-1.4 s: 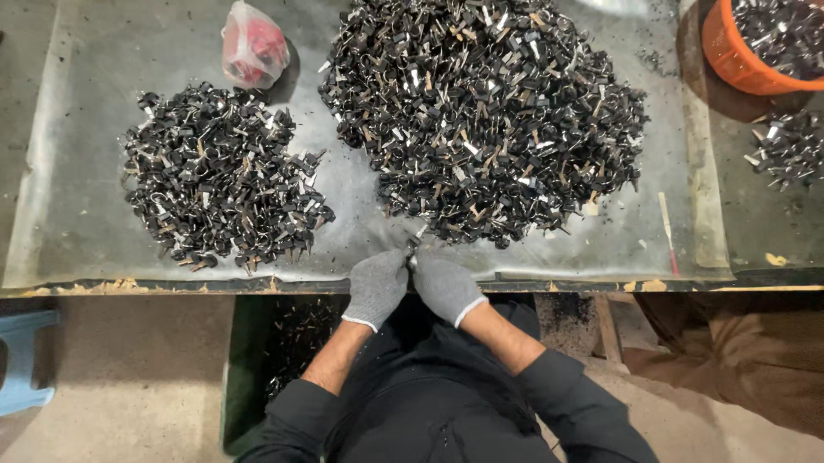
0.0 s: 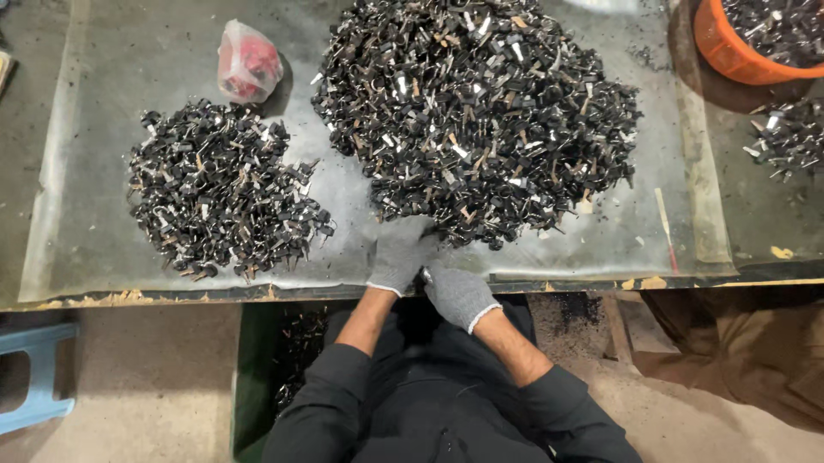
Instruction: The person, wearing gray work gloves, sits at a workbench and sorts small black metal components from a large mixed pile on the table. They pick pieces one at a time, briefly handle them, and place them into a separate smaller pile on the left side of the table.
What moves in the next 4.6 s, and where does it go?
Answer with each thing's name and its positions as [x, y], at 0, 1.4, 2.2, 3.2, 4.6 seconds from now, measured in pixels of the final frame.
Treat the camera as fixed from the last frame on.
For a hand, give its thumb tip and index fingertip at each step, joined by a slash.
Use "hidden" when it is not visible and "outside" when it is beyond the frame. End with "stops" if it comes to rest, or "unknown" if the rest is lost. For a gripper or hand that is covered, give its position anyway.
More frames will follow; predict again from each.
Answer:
small metal hand tool: [426, 275] [417, 255] hidden [434, 258] [414, 262]
left hand: [435, 236]/[435, 223] [404, 258]/[406, 250] [411, 270]/[413, 266] [404, 261]/[400, 244] [399, 265]/[405, 246]
right hand: [430, 286]/[433, 271] [431, 262]/[431, 230] [433, 254]/[437, 249] [428, 262]/[436, 249] [419, 272]/[424, 262]

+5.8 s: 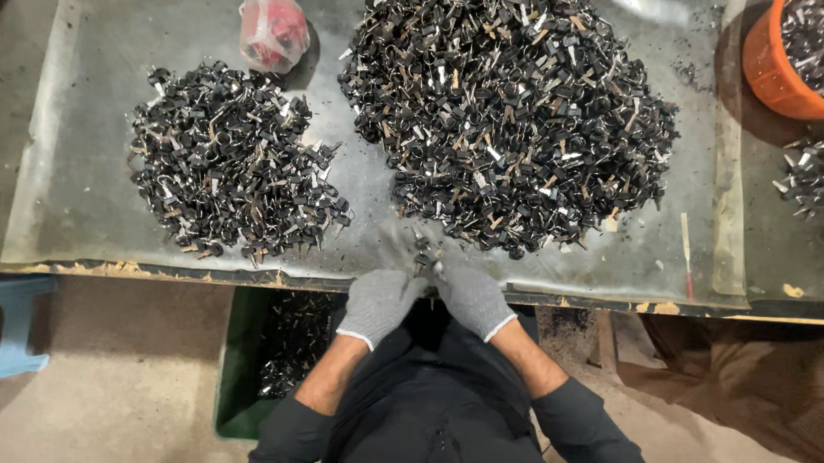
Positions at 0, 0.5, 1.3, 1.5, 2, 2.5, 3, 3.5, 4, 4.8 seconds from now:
small metal hand tool: [438, 268] [445, 255] [439, 252] [427, 250] [433, 257] [439, 263] [431, 258] [433, 267] [436, 276] [439, 255]
left hand: [421, 278]/[408, 273] [419, 257]/[409, 238] [412, 257]/[415, 248] [412, 259]/[415, 253] [408, 257]/[413, 233] [412, 264]/[410, 261] [414, 267]/[412, 264] [438, 244]/[444, 229] [423, 253]/[422, 242] [413, 262]/[416, 249]
right hand: [439, 268]/[442, 256] [440, 262]/[449, 264] [432, 266]/[443, 254] [437, 260]/[440, 252] [433, 268]/[433, 243] [442, 273]/[445, 251] [434, 270]/[440, 228] [434, 275]/[435, 257] [435, 290]/[441, 275] [444, 269]/[450, 262]

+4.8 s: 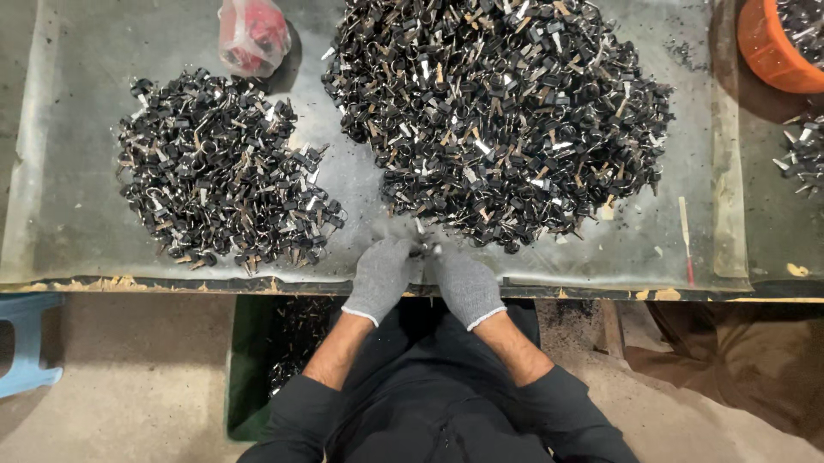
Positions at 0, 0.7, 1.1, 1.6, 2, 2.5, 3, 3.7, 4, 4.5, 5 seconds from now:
small metal hand tool: [436, 251] [427, 255] [423, 254] [421, 250] [424, 251] [424, 251] [425, 255] [430, 260] [423, 263] [438, 261] [445, 252]
left hand: [411, 259]/[413, 246] [408, 257]/[410, 250] [409, 257]/[408, 249] [408, 254]/[414, 233] [407, 258]/[412, 237] [409, 257]/[412, 251] [404, 254]/[400, 224] [410, 262]/[406, 258] [410, 267]/[406, 266] [408, 260]/[406, 249] [414, 253]/[417, 231]
right hand: [442, 264]/[448, 257] [430, 266]/[436, 237] [436, 265]/[437, 239] [429, 257]/[431, 249] [428, 264]/[437, 252] [435, 257]/[440, 241] [435, 263]/[432, 230] [435, 264]/[443, 257] [423, 279]/[433, 268] [433, 267]/[446, 228] [436, 257]/[448, 254]

